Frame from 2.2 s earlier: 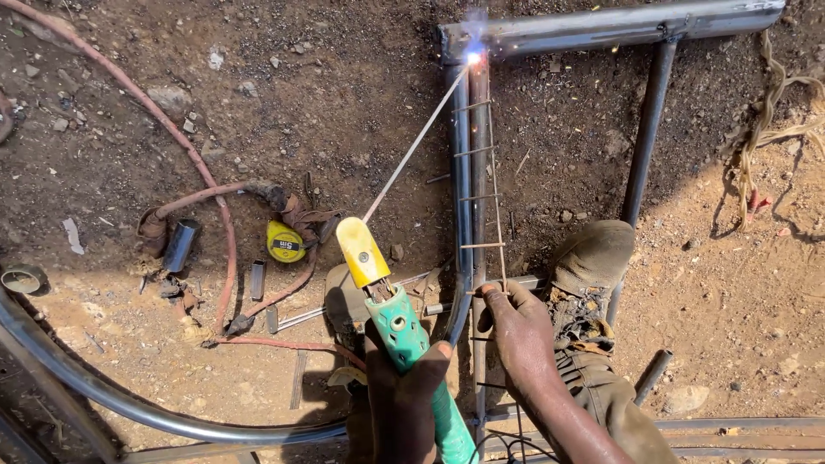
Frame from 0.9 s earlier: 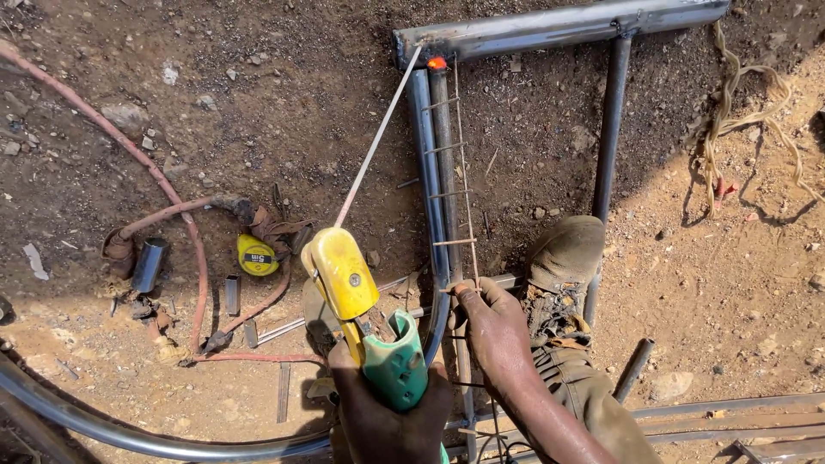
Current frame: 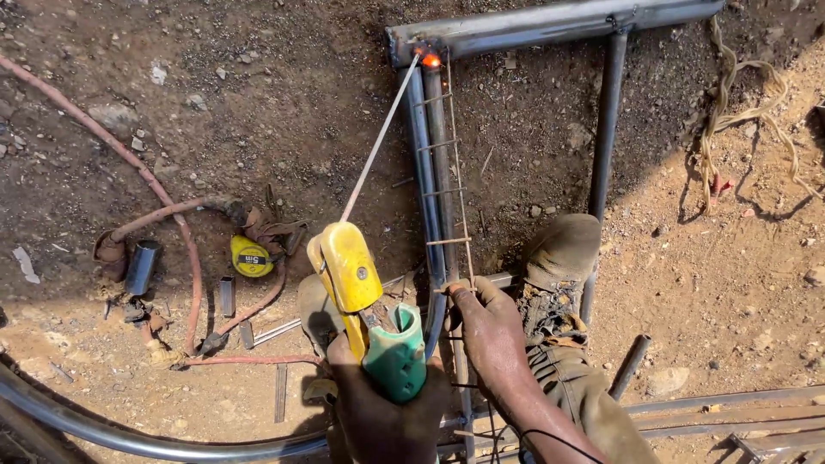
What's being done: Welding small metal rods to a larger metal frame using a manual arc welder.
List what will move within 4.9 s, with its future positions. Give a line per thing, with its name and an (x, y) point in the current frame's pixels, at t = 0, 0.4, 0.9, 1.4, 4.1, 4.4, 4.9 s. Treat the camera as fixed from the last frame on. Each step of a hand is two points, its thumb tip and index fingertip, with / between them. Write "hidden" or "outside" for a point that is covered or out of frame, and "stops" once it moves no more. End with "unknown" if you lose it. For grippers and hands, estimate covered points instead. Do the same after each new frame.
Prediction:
yellow and green electrode holder with welding rod: (373, 314) (367, 314) (360, 317) (347, 325) (307, 327) (332, 329) (372, 322)
thin metal rod with short crosspieces: (467, 240) (465, 237) (458, 241) (480, 234) (360, 340) (569, 294) (501, 234)
left hand: (434, 368)/(339, 315) (431, 369)/(335, 318) (428, 365)/(326, 318) (422, 372)/(333, 333) outside/(325, 450) (412, 369)/(342, 341) (436, 373)/(352, 327)
right hand: (459, 282)/(443, 284) (460, 285)/(443, 286) (459, 284)/(441, 286) (462, 277)/(443, 284) (539, 463)/(438, 332) (658, 326)/(551, 264) (491, 279)/(472, 265)

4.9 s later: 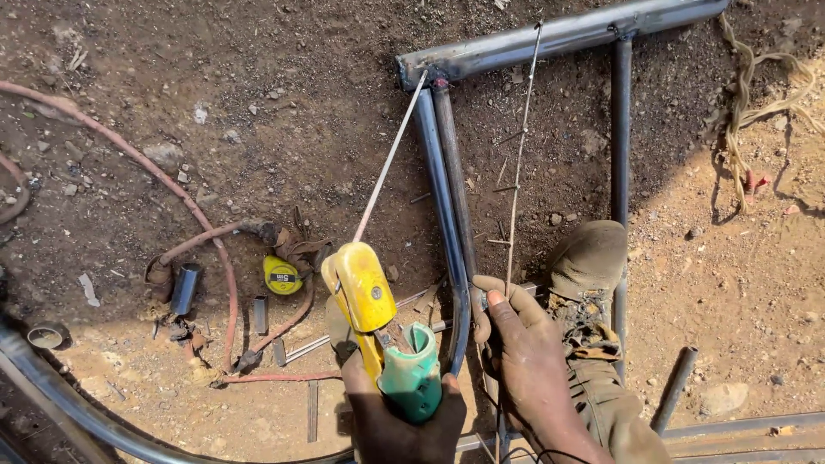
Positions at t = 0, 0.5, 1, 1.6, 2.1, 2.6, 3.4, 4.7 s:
yellow and green electrode holder with welding rod: (388, 334) (402, 310) (427, 323) (402, 317) (387, 326) stops
thin metal rod with short crosspieces: (512, 242) (494, 251) (501, 251) (498, 244) (482, 244) (476, 244) (467, 255) (466, 256)
left hand: (453, 384)/(369, 339) (460, 354)/(402, 326) (478, 378)/(394, 328) (458, 370)/(363, 322) (449, 379)/(366, 337) (446, 381)/(362, 344) (450, 369)/(363, 334) (448, 374)/(369, 344)
right hand: (504, 287)/(485, 275) (493, 293)/(474, 291) (500, 290)/(477, 296) (498, 287)/(475, 294) (484, 283)/(461, 295) (478, 286)/(452, 295) (468, 294)/(444, 301) (468, 295)/(444, 305)

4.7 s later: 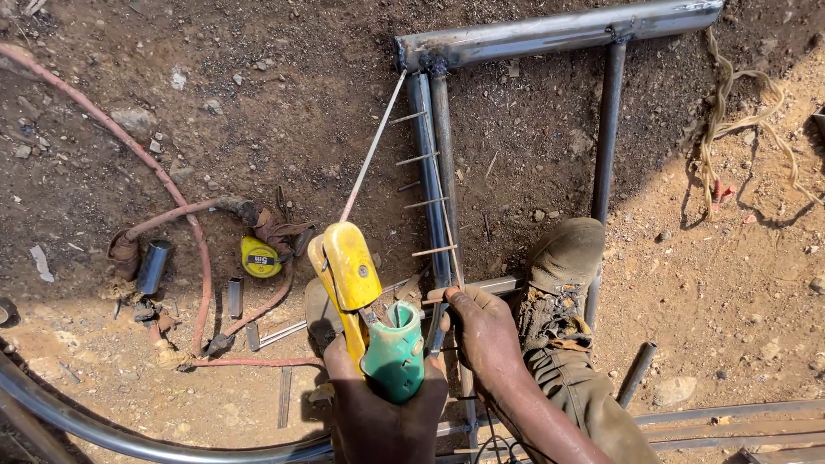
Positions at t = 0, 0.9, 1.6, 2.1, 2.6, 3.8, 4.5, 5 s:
yellow and green electrode holder with welding rod: (371, 312) (370, 310) (374, 309) (377, 309) (370, 312) (354, 312) (360, 304) (358, 306)
left hand: (434, 364)/(354, 332) (434, 357)/(353, 328) (436, 362)/(361, 335) (442, 358)/(361, 326) (440, 356)/(359, 320) (425, 365)/(349, 325) (432, 357)/(351, 318) (429, 356)/(341, 313)

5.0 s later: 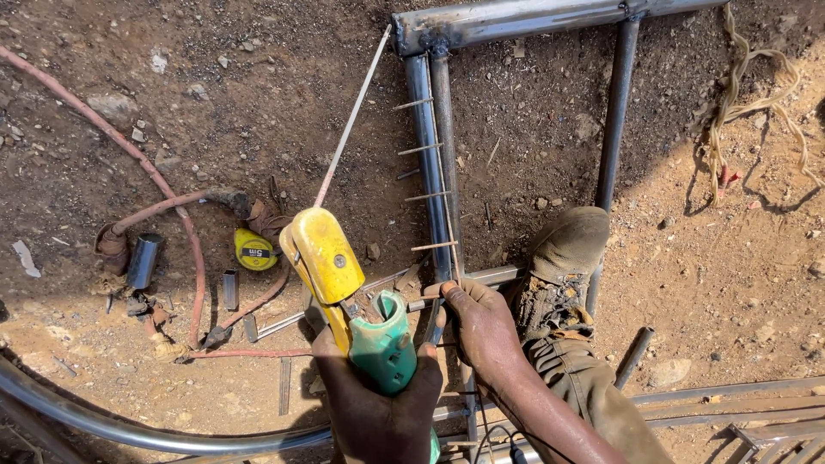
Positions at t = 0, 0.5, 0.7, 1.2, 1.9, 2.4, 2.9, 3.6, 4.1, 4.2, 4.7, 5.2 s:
yellow and green electrode holder with welding rod: (356, 304) (361, 302) (365, 303) (377, 306) (390, 296) (396, 292) (361, 289) (320, 293) (334, 299) (339, 301) (349, 295) (349, 292)
left hand: (430, 355)/(339, 311) (433, 355)/(344, 313) (436, 357)/(351, 315) (444, 352)/(363, 313) (452, 349)/(346, 303) (457, 352)/(370, 307) (432, 346)/(371, 299) (396, 361)/(344, 299) (412, 359)/(347, 314) (415, 359)/(350, 311) (419, 352)/(333, 302) (417, 348)/(346, 306)
right hand: (449, 282)/(426, 296) (450, 282)/(429, 297) (449, 281)/(425, 294) (451, 280)/(428, 294) (450, 281)/(433, 302) (449, 281)/(429, 301) (450, 282)/(444, 313) (452, 279)/(438, 301) (454, 279)/(438, 305) (454, 280)/(439, 302) (457, 277)/(439, 301) (453, 278)/(443, 308)

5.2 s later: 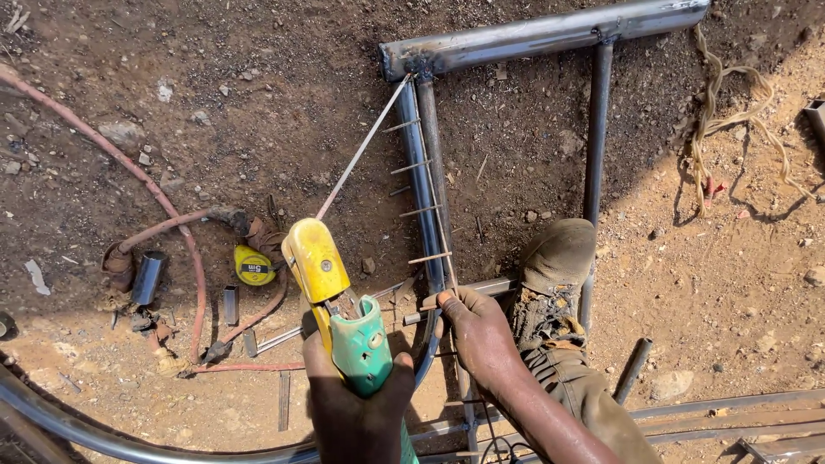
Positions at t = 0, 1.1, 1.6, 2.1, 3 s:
left hand: (406, 358)/(338, 319) (409, 364)/(316, 308) (413, 361)/(323, 305) (410, 360)/(331, 309) (411, 361)/(324, 304)

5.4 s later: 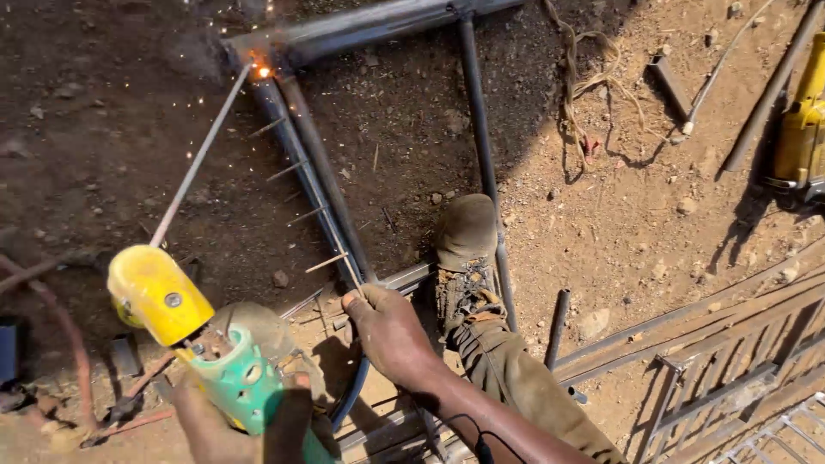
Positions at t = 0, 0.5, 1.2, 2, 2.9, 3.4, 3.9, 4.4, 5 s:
yellow and green electrode holder with welding rod: (206, 344) (235, 329) (237, 325) (236, 325) (246, 321) (235, 328) stops
thin metal rod with short crosspieces: (346, 255) (356, 253) (353, 251) (362, 249) (363, 249) (367, 250) (362, 248) (355, 251) (350, 253)
left hand: (305, 372)/(223, 360) (322, 376)/(246, 348) (323, 366)/(250, 346) (321, 367)/(244, 340) (328, 365)/(254, 335) (320, 374)/(246, 348) (320, 372)/(242, 348) (320, 371)/(247, 346) (319, 371)/(240, 349)
right hand: (348, 297)/(350, 325) (357, 293)/(352, 288) (354, 286)/(359, 330) (365, 287)/(360, 284) (365, 287)/(363, 286) (367, 291)/(359, 283) (362, 286)/(348, 289) (357, 290)/(346, 312) (353, 290)/(347, 315)

